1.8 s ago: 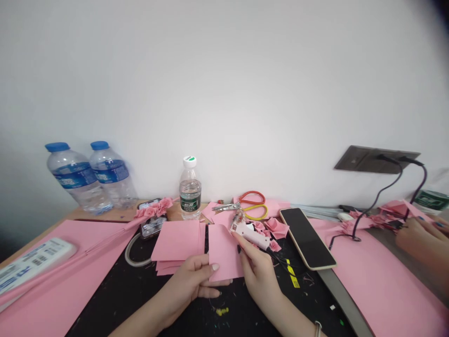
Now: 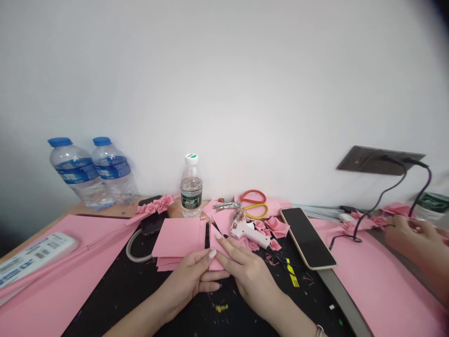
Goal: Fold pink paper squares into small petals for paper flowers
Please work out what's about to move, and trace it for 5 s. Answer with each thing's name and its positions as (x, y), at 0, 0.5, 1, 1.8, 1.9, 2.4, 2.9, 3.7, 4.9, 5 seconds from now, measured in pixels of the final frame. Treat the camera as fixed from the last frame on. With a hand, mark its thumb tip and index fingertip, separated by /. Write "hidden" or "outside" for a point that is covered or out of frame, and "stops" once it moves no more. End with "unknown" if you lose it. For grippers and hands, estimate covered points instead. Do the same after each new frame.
pink paper square: (216, 248) (216, 247) (216, 247) (217, 248) (217, 246) (228, 256) (233, 260) (232, 258) (224, 253) (223, 252)
left hand: (219, 251)/(227, 254) (218, 252)/(227, 259) (219, 254)/(226, 260) (222, 259)/(230, 257) (221, 258)/(229, 254) (224, 268)/(225, 279) (224, 268)/(221, 271) (224, 265)/(219, 271) (218, 255)/(213, 263) (217, 253)/(212, 259)
right hand: (237, 265)/(213, 252) (238, 266)/(212, 254) (239, 265)/(213, 253) (240, 278)/(213, 255) (241, 285)/(215, 251) (227, 263)/(225, 251) (226, 256)/(228, 255) (226, 258)/(227, 255) (231, 248)/(240, 261) (229, 251)/(238, 264)

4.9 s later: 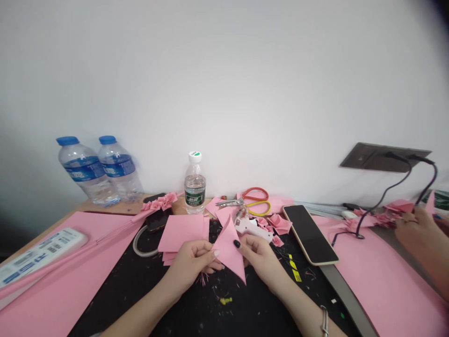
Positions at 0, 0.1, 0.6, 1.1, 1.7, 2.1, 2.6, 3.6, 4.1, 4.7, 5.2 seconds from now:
pink paper square: (229, 249) (227, 247) (225, 239) (226, 240) (225, 257) (224, 263) (224, 262) (230, 240) (231, 253) (229, 259) (231, 261)
left hand: (223, 251)/(218, 258) (221, 249)/(217, 255) (218, 243)/(214, 250) (215, 241)/(214, 248) (233, 271)/(236, 281) (229, 280)/(226, 306) (231, 282)/(227, 299) (226, 256)/(231, 253) (225, 266)/(226, 239) (222, 251)/(222, 264) (220, 253)/(227, 246)
right hand: (236, 243)/(244, 256) (234, 246)/(242, 259) (234, 243)/(240, 265) (237, 240)/(244, 258) (225, 258)/(229, 267) (235, 247)/(238, 260) (245, 234)/(254, 250) (240, 238)/(240, 250) (244, 255)/(234, 247) (232, 255)/(226, 248) (240, 251)/(233, 243)

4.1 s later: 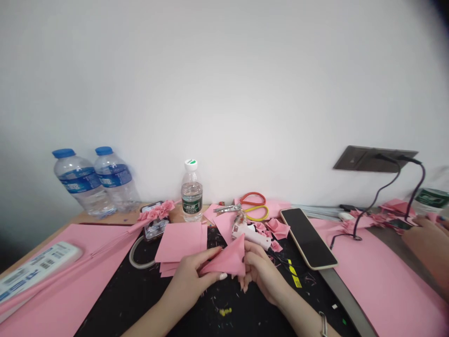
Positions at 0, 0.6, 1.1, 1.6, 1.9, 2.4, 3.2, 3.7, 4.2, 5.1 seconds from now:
pink paper square: (229, 259) (226, 266) (228, 267) (226, 270) (224, 267) (220, 258) stops
left hand: (223, 273)/(224, 246) (219, 257)/(220, 271) (217, 260)/(224, 252) (221, 260)/(221, 258) (220, 261)/(221, 252) (218, 251)/(215, 245) (217, 253)/(218, 248) (215, 249)/(215, 244) (219, 254)/(217, 245) (216, 252)/(216, 245)
right hand: (241, 261)/(231, 253) (229, 262)/(224, 255) (237, 258)/(230, 250) (233, 257)/(227, 258) (230, 261)/(228, 248) (230, 259)/(231, 242) (231, 253)/(234, 246) (233, 251)/(241, 253) stops

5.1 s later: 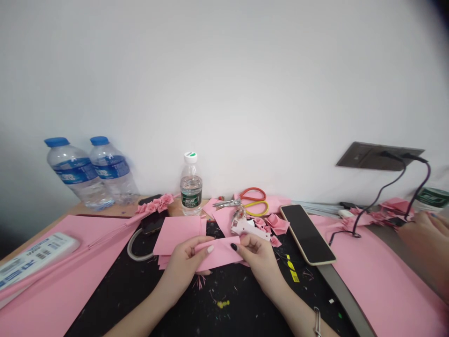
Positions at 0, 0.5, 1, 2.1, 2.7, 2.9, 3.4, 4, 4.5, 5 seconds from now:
pink paper square: (220, 253) (221, 254) (221, 258) (221, 256) (225, 274) (226, 263) (223, 262) (221, 256) (226, 269) (229, 281)
left hand: (215, 247)/(215, 240) (214, 248)/(215, 241) (216, 251)/(218, 245) (216, 250)/(215, 245) (220, 265)/(224, 251) (223, 263)/(223, 251) (221, 263)/(219, 275) (220, 256)/(210, 265) (220, 263)/(215, 278) (223, 277)/(218, 290)
right hand: (234, 245)/(242, 253) (234, 245)/(246, 244) (229, 255)/(230, 238) (231, 253)/(230, 241) (229, 273)/(232, 277) (228, 259)/(236, 264) (226, 256)/(236, 264) (228, 250)/(239, 262) (226, 262)/(240, 263) (230, 250)/(242, 260)

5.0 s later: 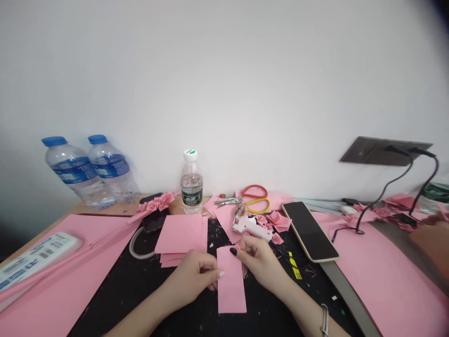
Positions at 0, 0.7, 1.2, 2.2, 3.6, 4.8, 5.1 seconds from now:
pink paper square: (231, 278) (223, 250) (222, 248) (225, 253) (226, 253) (222, 254) (220, 248)
left hand: (225, 274)/(220, 287) (223, 257)/(225, 247) (224, 259)/(220, 249) (220, 248)/(224, 239) (218, 251)/(222, 249) (220, 254)/(217, 242) (216, 247)/(213, 236)
right hand: (232, 247)/(244, 257) (224, 275)/(226, 235) (227, 265)/(220, 234) (233, 253)/(222, 236) (239, 248)/(232, 249) (229, 256)/(230, 242) (238, 236)/(238, 234)

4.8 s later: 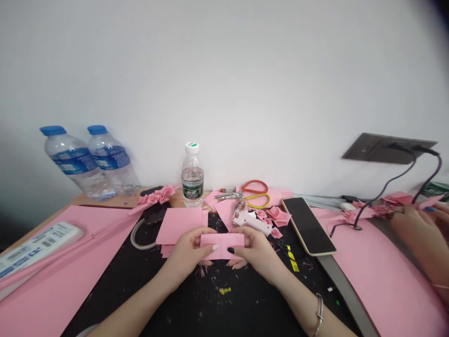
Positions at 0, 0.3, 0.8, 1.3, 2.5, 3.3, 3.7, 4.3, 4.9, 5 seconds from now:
pink paper square: (222, 246) (221, 240) (219, 238) (221, 240) (221, 247) (221, 246) (222, 248) (228, 254) stops
left hand: (220, 245)/(217, 234) (216, 239)/(214, 229) (216, 239)/(214, 229) (216, 239)/(213, 230) (221, 249)/(221, 239) (222, 248)/(222, 238) (221, 250)/(221, 241) (226, 259)/(227, 247) (226, 260)/(225, 274) (225, 256)/(222, 270)
right hand: (229, 248)/(230, 235) (238, 229)/(238, 227) (236, 235)/(244, 244) (235, 235)/(246, 232) (229, 247)/(229, 228) (228, 249)/(225, 233) (229, 251)/(229, 233) (230, 244)/(241, 252) (230, 241)/(247, 253) (231, 241)/(247, 253)

